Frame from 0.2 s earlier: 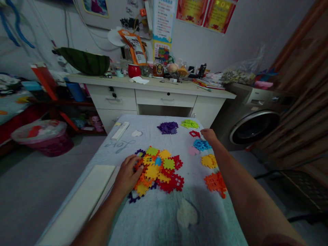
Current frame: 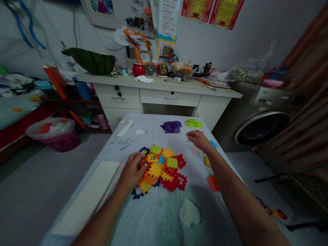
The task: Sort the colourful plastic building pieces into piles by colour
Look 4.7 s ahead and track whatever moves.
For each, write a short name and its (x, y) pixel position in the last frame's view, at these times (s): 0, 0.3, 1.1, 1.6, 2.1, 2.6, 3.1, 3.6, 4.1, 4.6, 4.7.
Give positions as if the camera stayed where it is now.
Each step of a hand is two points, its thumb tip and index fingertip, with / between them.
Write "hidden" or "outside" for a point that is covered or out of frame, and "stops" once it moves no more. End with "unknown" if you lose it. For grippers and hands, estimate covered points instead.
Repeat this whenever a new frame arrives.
red square window piece: (180, 161) (180, 161) (189, 147) (204, 133) (199, 133) stops
lime green square piece: (172, 163) (172, 163) (172, 163) (172, 163) (172, 163) (171, 162) (172, 155) (192, 124) stops
right hand: (189, 138)/(186, 137) (181, 161)/(175, 154) (193, 145)/(193, 144) (206, 131)/(207, 132) (205, 130)/(204, 131) (175, 167)/(174, 158) (176, 164)/(171, 151) (192, 130)/(193, 124) (196, 125)/(198, 121) (198, 125)/(196, 122) (199, 125)/(197, 122)

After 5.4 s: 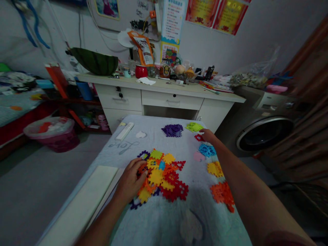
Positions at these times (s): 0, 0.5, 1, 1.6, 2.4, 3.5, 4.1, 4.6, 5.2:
yellow square piece: (169, 159) (169, 159) (172, 156) (211, 165) (216, 168) hidden hidden hidden hidden
red triangle piece: (180, 165) (180, 165) (180, 165) (180, 165) (180, 164) (199, 136) hidden hidden hidden
lime green square piece: (156, 154) (156, 154) (156, 154) (156, 154) (156, 154) (156, 154) (156, 154) (158, 153) (185, 150)
left hand: (146, 170)/(147, 164) (146, 171)/(147, 164) (152, 177)/(153, 166) (154, 165)/(152, 157) (151, 166)/(151, 160) stops
right hand: (202, 135)/(198, 133) (173, 158)/(168, 152) (177, 154)/(173, 152) (212, 162)/(210, 161) (184, 171)/(181, 161) (204, 135)/(202, 134) (193, 140)/(191, 140) (160, 159)/(159, 150) (187, 157)/(185, 148)

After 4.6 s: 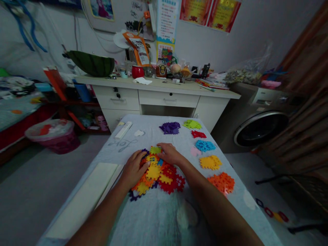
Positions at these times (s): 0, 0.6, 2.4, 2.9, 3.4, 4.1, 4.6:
lime green square piece: (155, 150) (181, 146) (192, 123) (192, 123) (192, 123) hidden hidden
right hand: (158, 155)/(157, 147) (183, 152)/(181, 143) unknown

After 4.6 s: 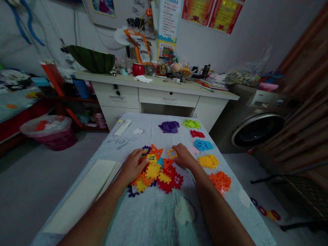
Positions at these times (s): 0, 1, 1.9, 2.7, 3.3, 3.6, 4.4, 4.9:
yellow arch frame piece: (173, 154) (203, 160) (206, 161) hidden hidden hidden hidden hidden
orange triangle piece: (168, 163) (168, 163) (169, 160) (182, 162) (226, 177) (223, 178) hidden hidden
right hand: (177, 158)/(172, 150) (204, 163)/(202, 153) (174, 162)/(170, 161) (187, 157)/(183, 157) (227, 168)/(226, 170) (223, 172)/(221, 174) (173, 176)/(170, 166) (174, 174)/(172, 164)

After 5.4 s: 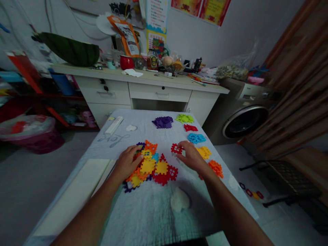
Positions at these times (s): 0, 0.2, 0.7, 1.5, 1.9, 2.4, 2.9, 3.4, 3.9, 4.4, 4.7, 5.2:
red square window piece: (177, 148) (185, 130) (187, 126) (189, 127) (189, 127) (189, 127) hidden hidden hidden hidden hidden hidden
orange triangle piece: (153, 148) (153, 148) (153, 148) (153, 148) (153, 148) (156, 151) (161, 148) (165, 147) (190, 147) (213, 167) (213, 169) hidden
right hand: (178, 154)/(177, 149) (187, 137)/(185, 133) (186, 128)/(189, 127) (165, 151)/(161, 148) (158, 157)/(155, 149) (160, 158)/(158, 156) (167, 150)/(163, 147) (168, 150)/(168, 143) (195, 151)/(192, 146) (217, 171)/(213, 165) (213, 172)/(209, 164) (163, 154)/(158, 150)

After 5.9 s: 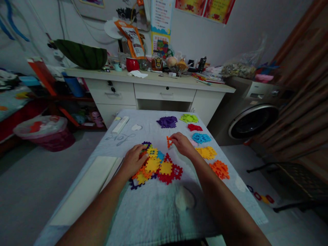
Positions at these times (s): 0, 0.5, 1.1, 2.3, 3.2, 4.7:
orange triangle piece: (169, 142) (202, 168) hidden hidden hidden hidden
red square window piece: (177, 172) (177, 172) (177, 170) (199, 127) (194, 126) hidden
right hand: (173, 140)/(170, 141) (206, 166)/(206, 167) (179, 178)/(175, 163) (199, 129)/(199, 127) (176, 156)/(172, 152) unknown

